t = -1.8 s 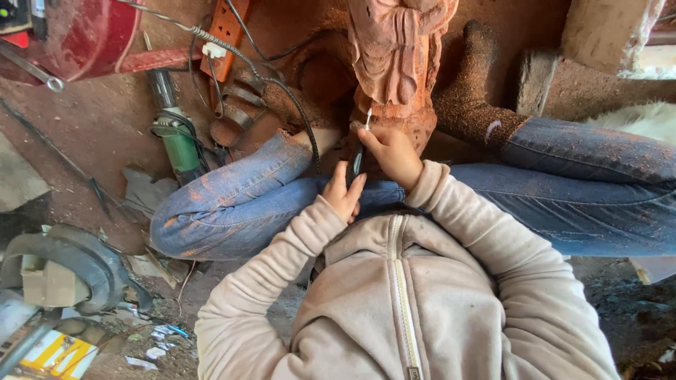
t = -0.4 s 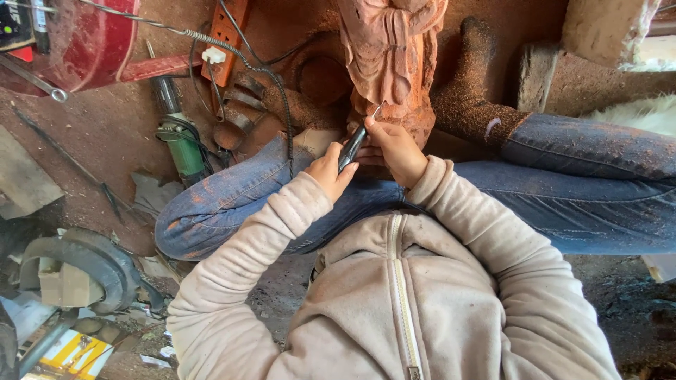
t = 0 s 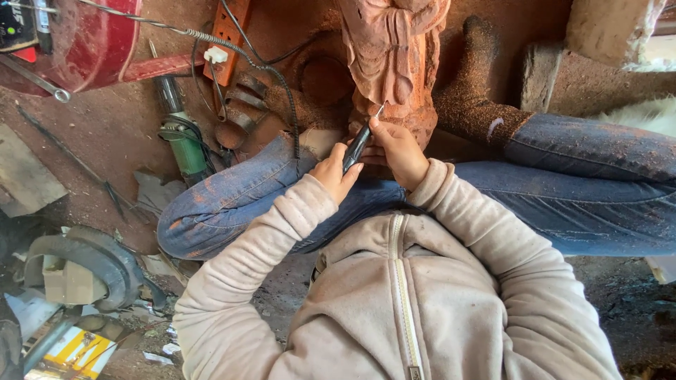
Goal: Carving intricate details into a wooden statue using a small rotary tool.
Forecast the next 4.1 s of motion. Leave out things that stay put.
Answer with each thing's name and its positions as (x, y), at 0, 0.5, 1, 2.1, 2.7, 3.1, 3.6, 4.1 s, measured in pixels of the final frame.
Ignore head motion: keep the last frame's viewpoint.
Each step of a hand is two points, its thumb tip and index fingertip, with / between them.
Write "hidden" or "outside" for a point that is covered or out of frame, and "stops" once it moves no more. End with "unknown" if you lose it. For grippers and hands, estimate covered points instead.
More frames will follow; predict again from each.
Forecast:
black rotary carving tool: (357, 146) (362, 147) (363, 147) (351, 141) (361, 145) (370, 148) (397, 149) (398, 149)
left hand: (361, 166)/(347, 152) (367, 169)/(351, 155) (367, 170)/(352, 156) (348, 165)/(334, 147) (363, 169)/(347, 153) (377, 171)/(364, 160) (402, 167)/(400, 159) (401, 165)/(401, 159)
right hand: (372, 118)/(362, 133) (376, 120)/(365, 136) (374, 120)/(366, 137) (370, 117)/(358, 132) (376, 119)/(365, 133) (376, 121)/(370, 133) (389, 121)/(399, 135) (394, 115)/(401, 135)

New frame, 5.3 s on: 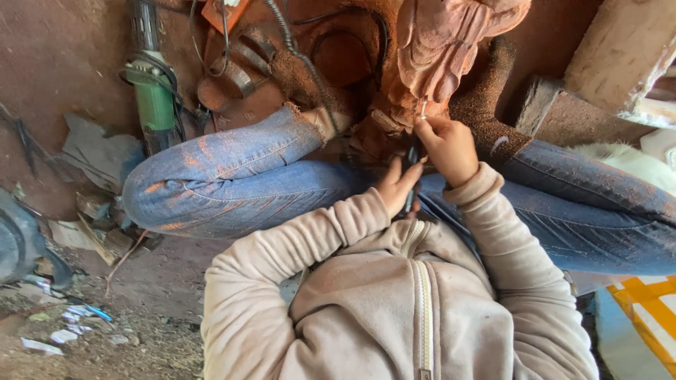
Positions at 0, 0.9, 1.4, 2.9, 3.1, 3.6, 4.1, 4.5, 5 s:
black rotary carving tool: (413, 167) (422, 163) (425, 165) (389, 130) (390, 129) (398, 130) (368, 148) (324, 134) (337, 148)
left hand: (419, 167)/(414, 163) (428, 158)/(429, 169) (432, 160)/(430, 161) (381, 149)/(394, 115) (382, 149)/(397, 115) (389, 147)/(403, 115) (363, 169)/(372, 131) (335, 156)/(326, 123) (349, 165)/(336, 139)
right hand: (414, 122)/(415, 136) (421, 116)/(428, 134) (424, 119)/(431, 135) (415, 113)/(392, 121) (418, 113)/(394, 121) (425, 114)/(403, 122) (394, 151)/(379, 164) (401, 155)/(388, 158) (418, 150)/(405, 155)

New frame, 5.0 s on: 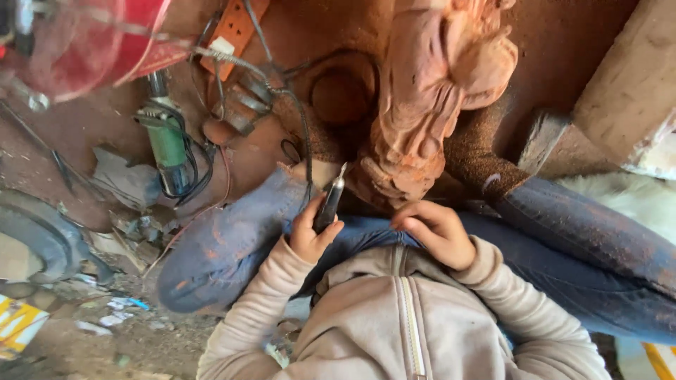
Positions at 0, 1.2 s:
black rotary carving tool: (330, 205) (315, 236)
left hand: (341, 222)/(329, 195) (316, 256)/(315, 228)
right hand: (405, 225)/(393, 225) (344, 278)/(341, 254)

